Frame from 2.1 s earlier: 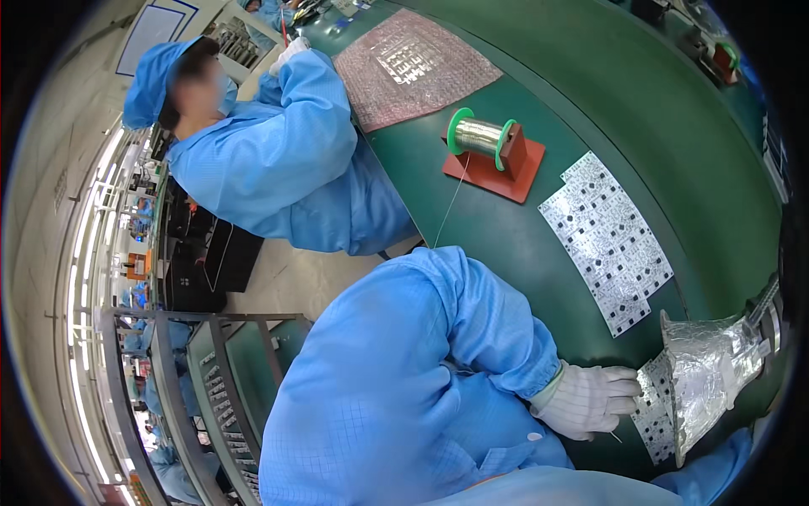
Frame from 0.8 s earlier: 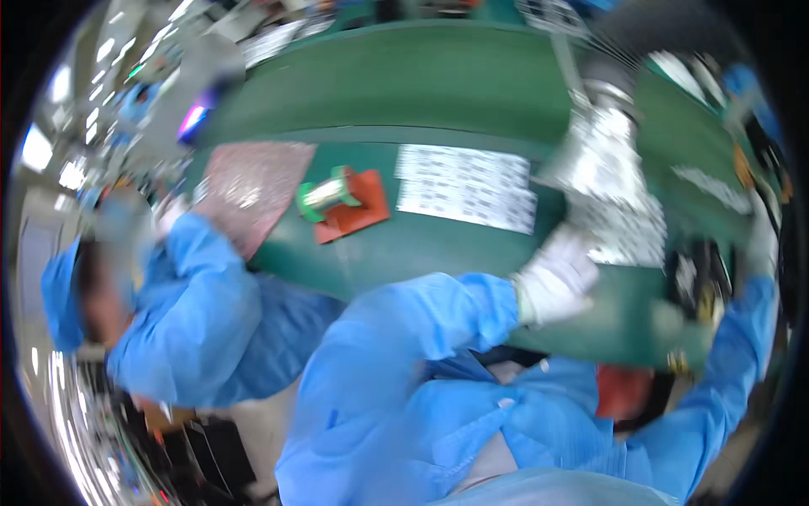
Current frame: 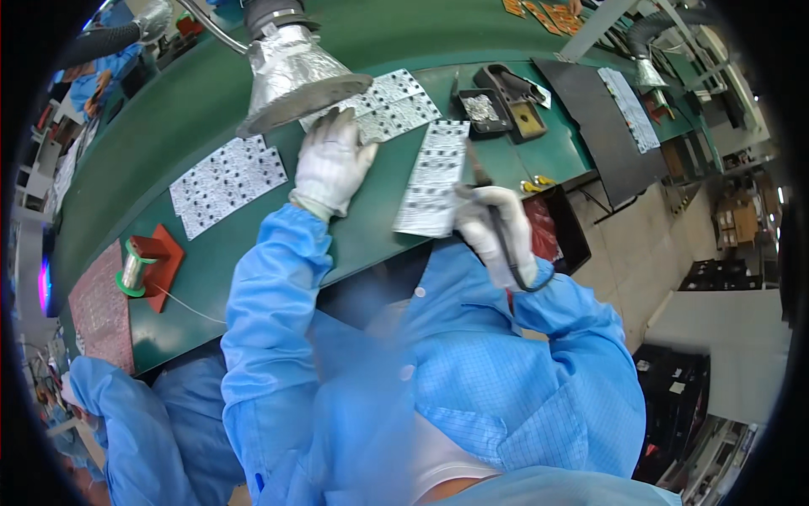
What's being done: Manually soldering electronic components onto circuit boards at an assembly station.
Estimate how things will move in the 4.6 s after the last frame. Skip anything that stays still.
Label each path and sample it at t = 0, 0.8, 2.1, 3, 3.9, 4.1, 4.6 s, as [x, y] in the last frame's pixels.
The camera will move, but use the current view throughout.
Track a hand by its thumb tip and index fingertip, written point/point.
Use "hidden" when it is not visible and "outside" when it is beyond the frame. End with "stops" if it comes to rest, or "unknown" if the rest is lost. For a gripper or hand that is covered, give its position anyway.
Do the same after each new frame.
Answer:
black soldering iron: [490, 209] [495, 142] [497, 155] [497, 150] [476, 149] [489, 143] [481, 159]
thin solder wire: hidden hidden [404, 212] [380, 231] [335, 243] [332, 240] [277, 207]
white circuit board panel: [434, 177] [389, 193] [389, 187] [379, 189] stops
left hand: [373, 148]/[355, 127] [369, 235]/[339, 209] [396, 224]/[393, 217] [369, 250]/[366, 244] [333, 259]/[325, 253] [328, 258]/[322, 254] [330, 229]/[313, 226]
right hand: [467, 225]/[477, 197] [478, 135]/[484, 123] [480, 149]/[480, 134] [482, 151]/[487, 139] [471, 153]/[473, 142] [484, 143]/[482, 131] [456, 158]/[458, 141]

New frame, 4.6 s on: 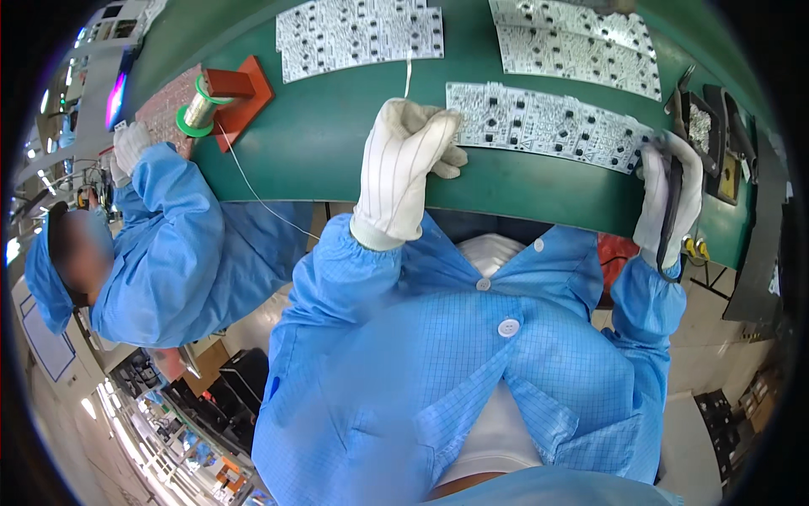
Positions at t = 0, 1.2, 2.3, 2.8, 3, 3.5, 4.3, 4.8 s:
black soldering iron: [675, 177] [671, 171] [670, 146] [641, 134] [638, 134] [641, 150] [636, 163] [711, 193]
thin solder wire: [408, 78] [298, 240] [270, 215] [512, 135] [515, 133] [537, 108] stops
white circuit board panel: [554, 124] [600, 185] [521, 151] [516, 152] [516, 152] [511, 159] stops
left hand: [469, 141]/[448, 123] [555, 267]/[495, 284] [486, 144]/[477, 141] [493, 150]/[483, 144] [502, 148]/[489, 144] [510, 155]/[503, 113] [507, 162]/[504, 124] [502, 166]/[503, 127]
right hand: [652, 152]/[664, 135] [650, 150]/[669, 129] [641, 136]/[643, 127] [610, 132]/[613, 124] [608, 133]/[610, 129] [618, 148]/[620, 143] [622, 176]/[617, 148] [704, 182]/[711, 167]

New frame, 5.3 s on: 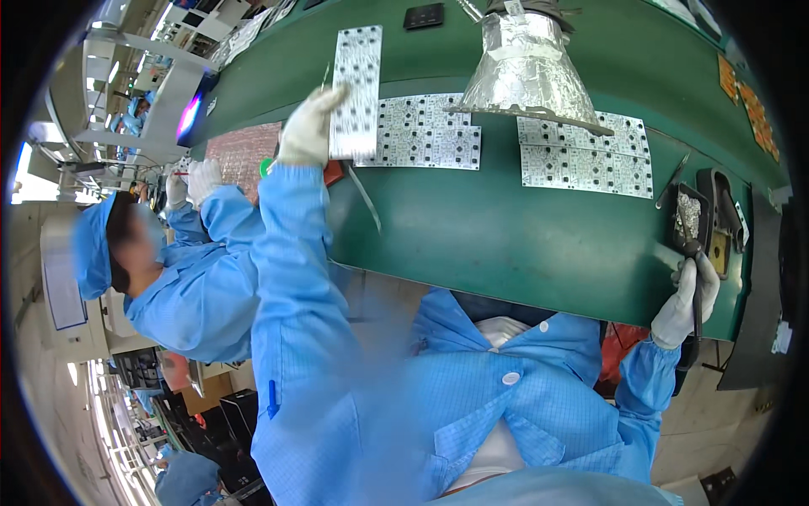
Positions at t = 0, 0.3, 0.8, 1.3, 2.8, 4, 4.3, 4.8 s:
black soldering iron: [695, 278] [690, 269] [693, 274] [691, 284] [643, 270] [647, 263] [645, 260] [648, 272]
thin solder wire: [326, 75] [334, 95] [444, 128] [596, 211] [551, 286] [492, 255] [481, 252] [475, 248]
white circuit board panel: [356, 92] [351, 49] stops
white circuit board panel: [587, 171] [587, 171] [587, 171] [586, 174] [537, 236] stops
left hand: [343, 94]/[348, 85] [271, 30]/[286, 41] [392, 177]/[390, 166] [583, 222]/[591, 193] [533, 298]/[539, 280] [479, 262]/[479, 257] [470, 262]/[468, 253] [463, 255]/[462, 251]
right hand: [691, 263]/[695, 252] [685, 256]/[690, 244] [683, 257]/[690, 244] [682, 259]/[690, 250] [624, 253]/[642, 246] [637, 254]/[648, 246] [637, 253]/[648, 244] [644, 266]/[649, 253]

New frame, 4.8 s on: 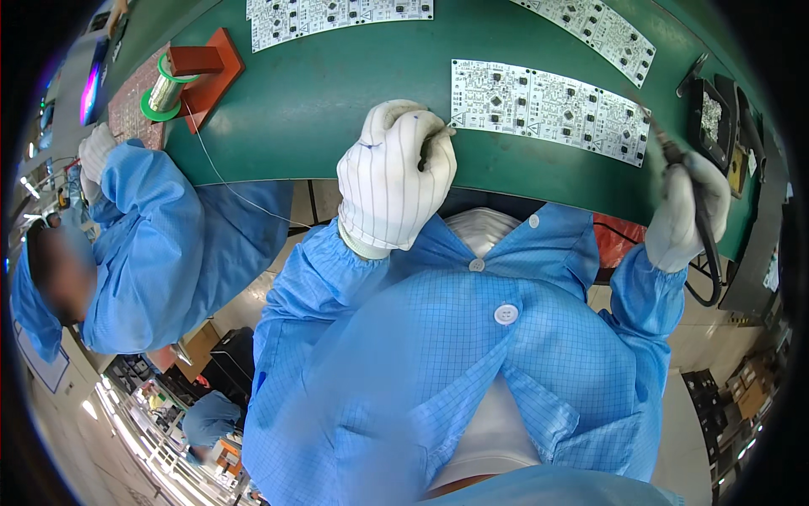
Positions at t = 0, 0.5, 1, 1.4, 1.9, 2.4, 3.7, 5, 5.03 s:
black soldering iron: [685, 177] [594, 173] [597, 170] [722, 216] [672, 160] [691, 159] [683, 143] [596, 78] [599, 76]
thin solder wire: [453, 124] [469, 132] [467, 133] [455, 117] [379, 50] [333, 52] [195, 182] [338, 44] [341, 49]
white circuit board panel: [554, 106] [554, 106] [554, 106] [554, 106] [549, 108] [557, 111] [517, 104] outside outside
left hand: [436, 135]/[435, 130] [454, 147]/[448, 138] [451, 147]/[446, 137] [437, 136]/[430, 131] [427, 91]/[407, 96] [383, 107]/[366, 104] [349, 114]/[321, 103] outside outside
right hand: [681, 168]/[687, 154] [560, 176]/[569, 153] [576, 173]/[581, 152] [716, 198]/[726, 195] [646, 136]/[658, 123] [660, 141]/[683, 127] [652, 133]/[675, 110] [574, 68]/[575, 55] [576, 68]/[576, 55]

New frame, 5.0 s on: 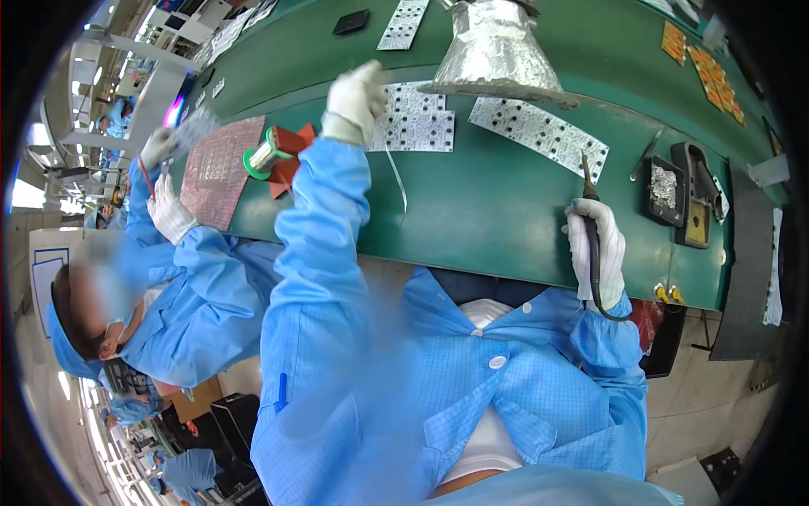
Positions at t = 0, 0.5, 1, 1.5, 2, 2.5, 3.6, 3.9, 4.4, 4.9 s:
black soldering iron: [592, 221] [593, 238] [707, 97] [738, 80] hidden [731, 314] [671, 237] [662, 245] [663, 249] [670, 215]
thin solder wire: [397, 175] [476, 188] [568, 211] [562, 202] [545, 191] [527, 180] [535, 274] [381, 260] [563, 258] [588, 214]
white circuit board panel: [402, 132] [423, 173] [487, 165] [461, 170] [433, 155] [417, 154] [435, 153] stops
white circuit board panel: hidden hidden hidden hidden hidden [688, 257] [546, 224] [549, 225] [555, 227] [555, 227]
left hand: [372, 70]/[378, 76] [445, 199]/[426, 190] [540, 221]/[538, 208] [530, 226]/[523, 219] [518, 175]/[511, 171] [516, 198]/[504, 188] [517, 287]/[512, 283] [545, 260]/[548, 246] [541, 264]/[543, 254] [569, 227]/[568, 215]
right hand: [575, 216]/[576, 205] [580, 227]/[585, 217] [691, 76]/[699, 66] [679, 49]/[689, 43] unknown

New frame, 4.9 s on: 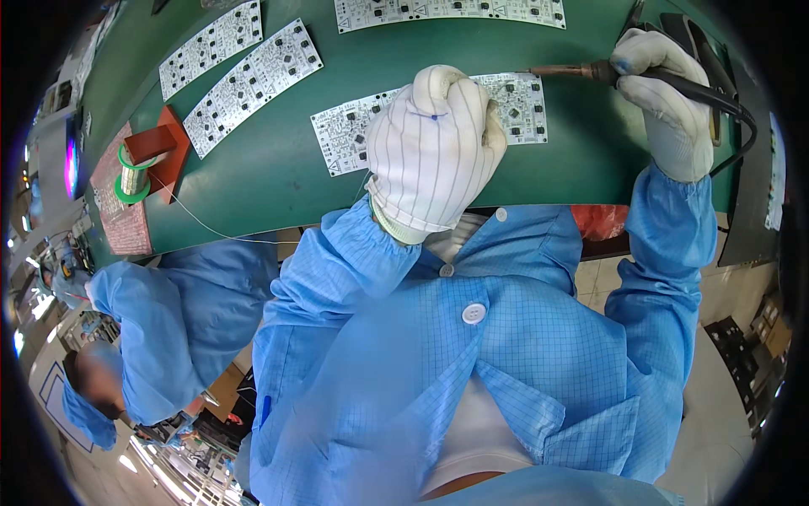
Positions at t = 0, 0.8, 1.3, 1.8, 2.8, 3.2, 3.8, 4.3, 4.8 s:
black soldering iron: [645, 77] [652, 83] [713, 153] [631, 178] [573, 229] [711, 186] [676, 140] stops
thin solder wire: [503, 87] [497, 104] [455, 167] [430, 172] [446, 179] [478, 181] [390, 183] [384, 172] [401, 159]
white circuit board panel: [430, 118] [430, 118] [430, 118] [430, 118] [430, 118] [481, 125] [484, 117] [503, 118] [506, 114]
left hand: [478, 113]/[467, 96] [473, 124]/[464, 108] [428, 186]/[424, 180] [408, 191]/[400, 190] [426, 195]/[418, 192] [451, 193]/[447, 191] [406, 172]/[385, 170] [402, 160]/[383, 160] [390, 165]/[374, 167]
right hand: [639, 87]/[631, 67] [639, 95]/[635, 79] [693, 142]/[700, 133] [617, 177]/[625, 160] [553, 241]/[562, 217] [698, 177]/[709, 169] [662, 134]/[673, 121] [661, 131]/[670, 117] [664, 129]/[672, 112]

